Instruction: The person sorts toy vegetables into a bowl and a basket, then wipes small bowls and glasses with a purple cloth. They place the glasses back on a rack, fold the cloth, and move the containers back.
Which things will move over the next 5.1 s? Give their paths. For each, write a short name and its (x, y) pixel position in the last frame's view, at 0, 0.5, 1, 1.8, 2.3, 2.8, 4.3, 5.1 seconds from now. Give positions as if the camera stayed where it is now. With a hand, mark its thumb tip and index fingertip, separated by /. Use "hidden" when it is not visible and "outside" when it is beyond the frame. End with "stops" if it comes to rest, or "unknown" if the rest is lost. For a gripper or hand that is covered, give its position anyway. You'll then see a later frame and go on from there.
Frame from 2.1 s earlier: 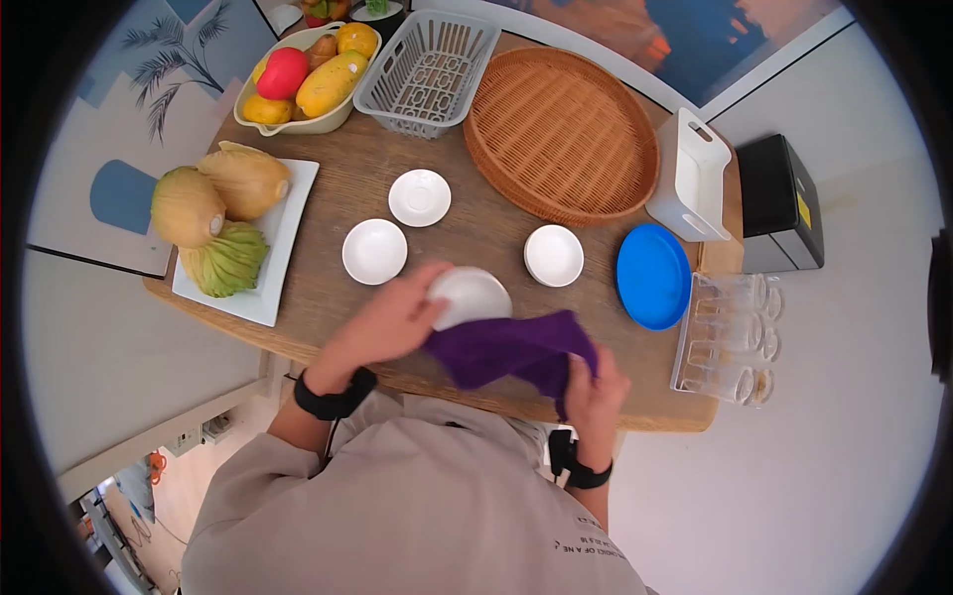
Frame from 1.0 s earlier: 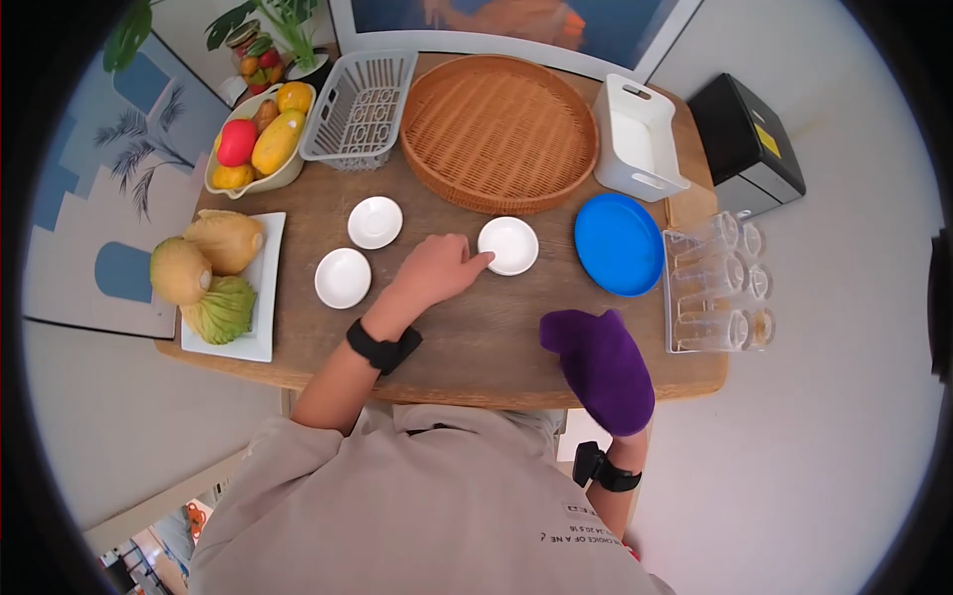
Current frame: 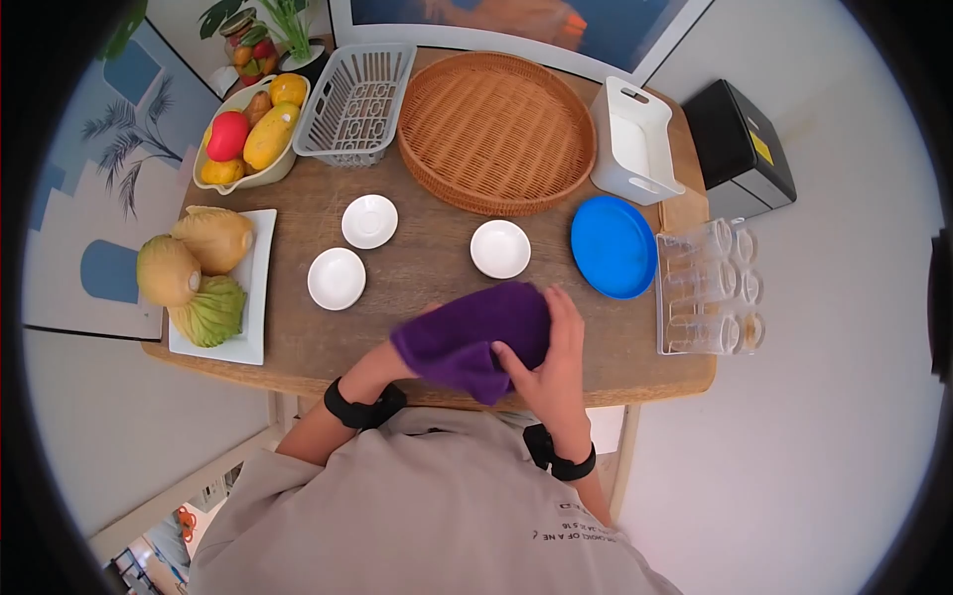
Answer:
purple cloth: (476, 339) (512, 360) (482, 379) (486, 358) (653, 351) (607, 360) (494, 384) (502, 367)
small white bowl: hidden hidden hidden (463, 334) (330, 278) stops
small white bowl: (500, 248) (500, 248) (500, 248) (500, 248) (500, 248) (500, 248) hidden (478, 359)
left hand: (481, 346)/(487, 331) (485, 344)/(499, 301) (495, 344)/(487, 328) (449, 349)/(466, 329) (310, 292)/(311, 271) (461, 265)/(438, 272) (500, 364)/(510, 332) (487, 373)/(480, 368)
right hand: (509, 347)/(540, 296) (523, 355)/(528, 331) (493, 357)/(508, 316) (511, 349)/(528, 339) (626, 322)/(621, 299) (646, 373)/(626, 336) (510, 362)/(517, 339) (503, 355)/(514, 329)

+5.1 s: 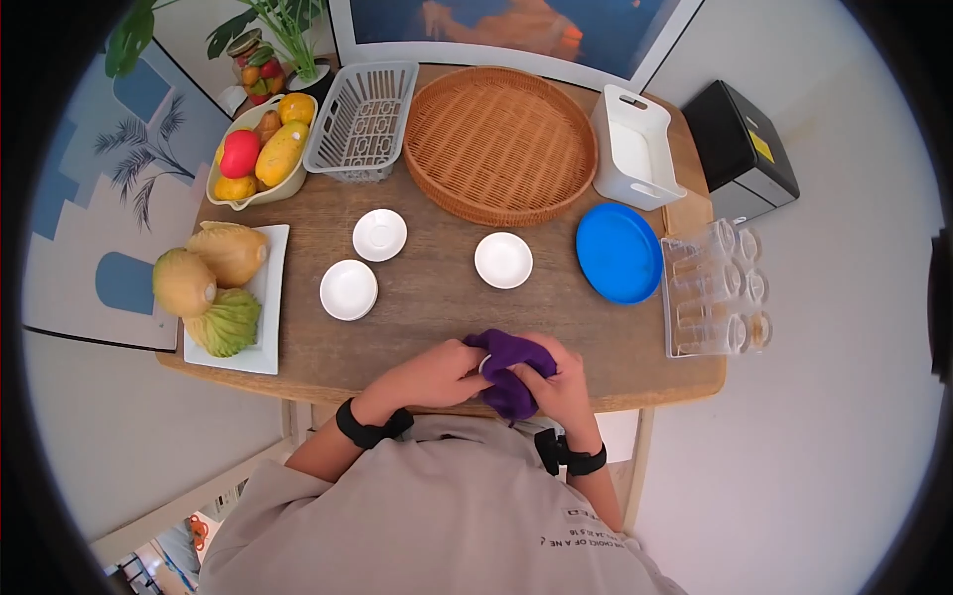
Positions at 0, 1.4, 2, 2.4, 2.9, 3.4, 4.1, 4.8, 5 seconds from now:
purple cloth: (511, 372) (613, 401) (580, 366) (531, 334) (499, 372) (453, 362) (600, 364) (587, 356) (583, 367)
small white bowl: (487, 364) (348, 289) (348, 289) (348, 289) (348, 289) (348, 289) hidden hidden hidden
small white bowl: (503, 260) (509, 260) (528, 363) (516, 322) hidden hidden (336, 288) (350, 287) (368, 296)
left hand: (496, 378)/(490, 374) (489, 270)/(461, 292) (513, 355)/(501, 362) (469, 329)/(470, 307) (504, 351)/(501, 346) (410, 352)/(422, 340) (323, 294)/(322, 274) (346, 279)/(336, 271) (359, 289)/(357, 282)
right hand: (511, 360)/(521, 334) (647, 397)/(636, 365) (549, 360)/(556, 327) (544, 337)/(549, 304) (504, 358)/(524, 327) (473, 331)/(475, 323) (613, 343)/(589, 327) (606, 374)/(604, 340) (627, 372)/(603, 344)

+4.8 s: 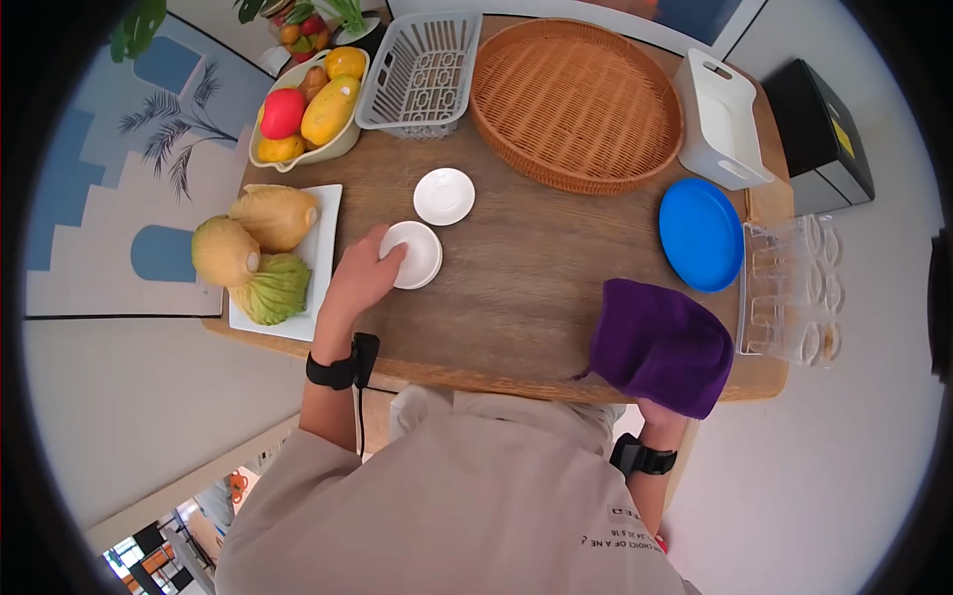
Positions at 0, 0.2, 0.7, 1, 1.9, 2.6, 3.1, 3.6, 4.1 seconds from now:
purple cloth: (660, 347) (654, 356) (655, 375) (667, 376) (674, 355) (708, 275) (578, 356) (605, 342) (582, 299)
blue plate: (700, 234) (700, 234) (700, 234) (700, 234) (700, 234) (700, 230) (577, 299) (600, 308) (600, 308)
small white bowl: (410, 254) (429, 264) (461, 268) (461, 268) hidden hidden hidden hidden hidden
small white saucer: (444, 196) (444, 196) (450, 190) (427, 191) (470, 268) (448, 176) stops
left hand: (405, 246)/(394, 236) (420, 257)/(418, 248) (473, 206)/(435, 173) (453, 221)/(430, 169) (493, 305)/(469, 223) (468, 232)/(447, 188) (544, 306)/(549, 259) (556, 283)/(543, 278) (545, 279)/(537, 278)
right hand: (677, 369)/(679, 330) (697, 367)/(677, 334) (662, 395)/(672, 362) (655, 387)/(683, 356) (670, 364)/(686, 339) (718, 285)/(734, 267) (584, 372)/(588, 356) (598, 351)/(628, 320) (556, 308)/(581, 256)

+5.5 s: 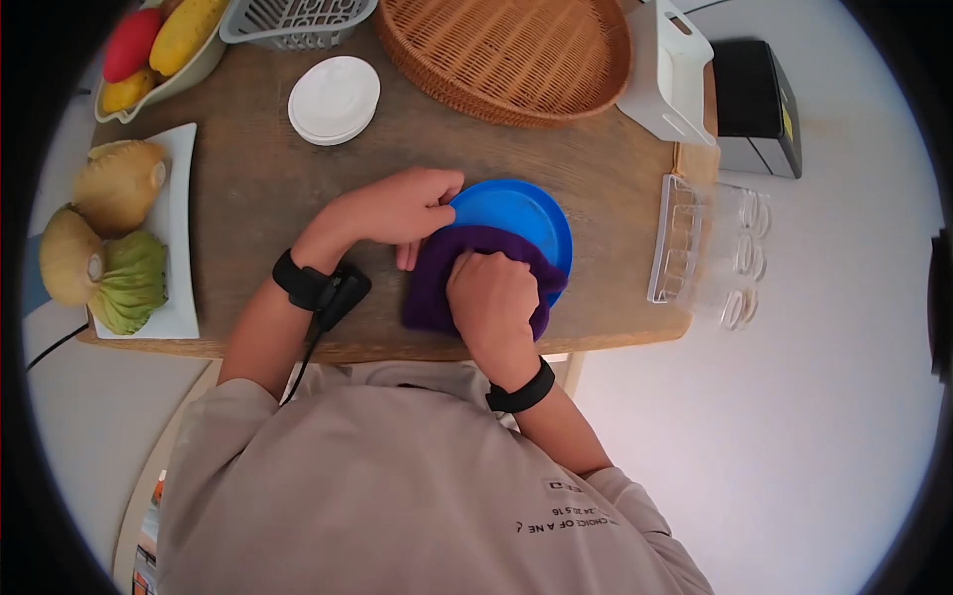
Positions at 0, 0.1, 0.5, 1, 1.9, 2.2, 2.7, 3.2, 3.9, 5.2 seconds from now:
purple cloth: (474, 277) (478, 283) (578, 323) (637, 339) (611, 360) (643, 341) (574, 314) (575, 313) (578, 309) (616, 328)
blue plate: (503, 250) (503, 251) (499, 241) (549, 255) (500, 233) (440, 227) (440, 234) (440, 234) (440, 234) (575, 199)
small white saucer: (334, 98) (334, 98) (334, 98) (334, 98) (334, 98) (334, 98) (334, 98) (344, 90) (438, 251) (566, 205)
left hand: (447, 214)/(440, 211) (447, 214)/(442, 211) (446, 218)/(445, 221) (488, 274)/(509, 231) (480, 246)/(466, 230) (410, 241)/(394, 237) (369, 165)/(318, 134) (366, 131)/(334, 55) (442, 292)/(454, 209) (583, 217)/(555, 185)
right hand: (471, 257)/(494, 266) (473, 271)/(482, 284) (613, 332)/(609, 326) (614, 324)/(615, 289) (537, 355)/(582, 301) (637, 335)/(636, 306) (592, 317)/(612, 293) (585, 316)/(609, 296) (584, 314)/(610, 294) (606, 340)/(630, 329)

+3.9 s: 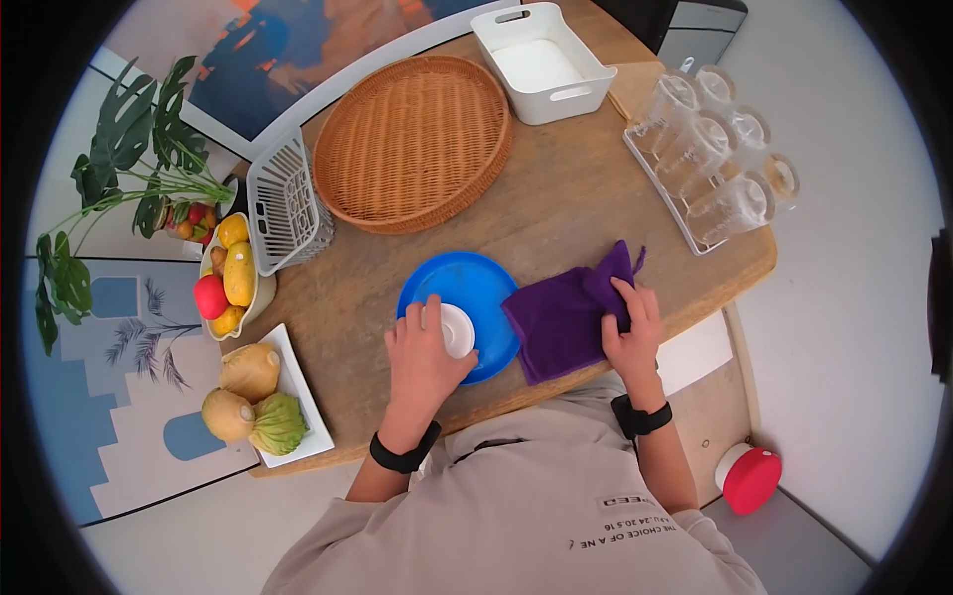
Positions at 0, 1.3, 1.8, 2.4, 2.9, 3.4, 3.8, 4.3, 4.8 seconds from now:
purple cloth: (569, 315) (631, 309) (627, 308) (601, 301) (492, 326) (452, 329) (500, 304) (499, 310) (513, 295)
blue plate: (460, 315) (543, 223) (580, 181) (583, 173) stops
gold-rimmed drinking glass: (733, 208) (733, 208) (733, 208) (733, 208) (733, 208) (735, 213) (735, 214) (718, 201) (412, 337)
small white saucer: (448, 330) (524, 237) (562, 188) (563, 179) stops
left hand: (469, 357)/(435, 298) (509, 243)/(502, 231) (561, 179)/(545, 181) (547, 187)/(538, 180) (470, 322)/(475, 302) (471, 366)/(464, 333) (528, 365)/(523, 306) (440, 379)/(442, 334) (433, 358)/(399, 313)
right hand: (612, 313)/(616, 280) (658, 324)/(677, 298) (643, 316)/(653, 290) (610, 307)/(640, 269) (549, 309)/(558, 250) (743, 200)/(779, 172) (736, 200)/(768, 174) (724, 242)/(795, 204) (535, 304)/(523, 265)

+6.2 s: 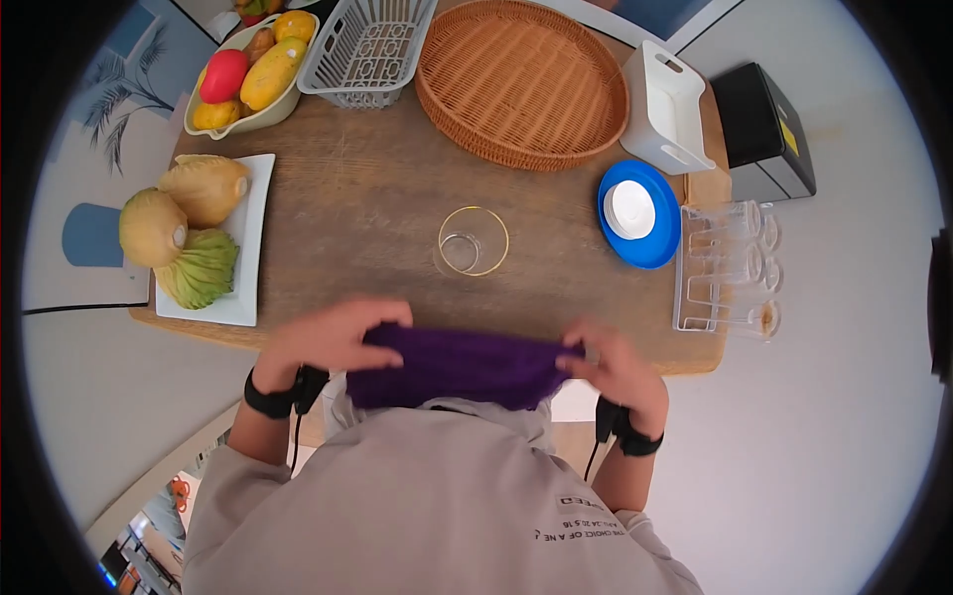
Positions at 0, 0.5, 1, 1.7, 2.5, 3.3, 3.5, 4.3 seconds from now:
purple cloth: (465, 367) (472, 323) (467, 320) (456, 328) (439, 331) (450, 350) (475, 358) (523, 269)
left hand: (398, 366)/(398, 339) (350, 301)/(364, 284) (406, 324)/(411, 293) (367, 324)/(383, 301) (395, 352)/(406, 301) (438, 352)/(463, 324) (458, 369)/(480, 334) (434, 265)/(469, 190)
right hand: (560, 364)/(565, 347) (580, 332)/(584, 310) (536, 338)/(543, 304) (556, 336)/(551, 321) (516, 362)/(512, 343) (486, 370)/(475, 318) (456, 380)/(477, 322) (559, 308)/(545, 257)

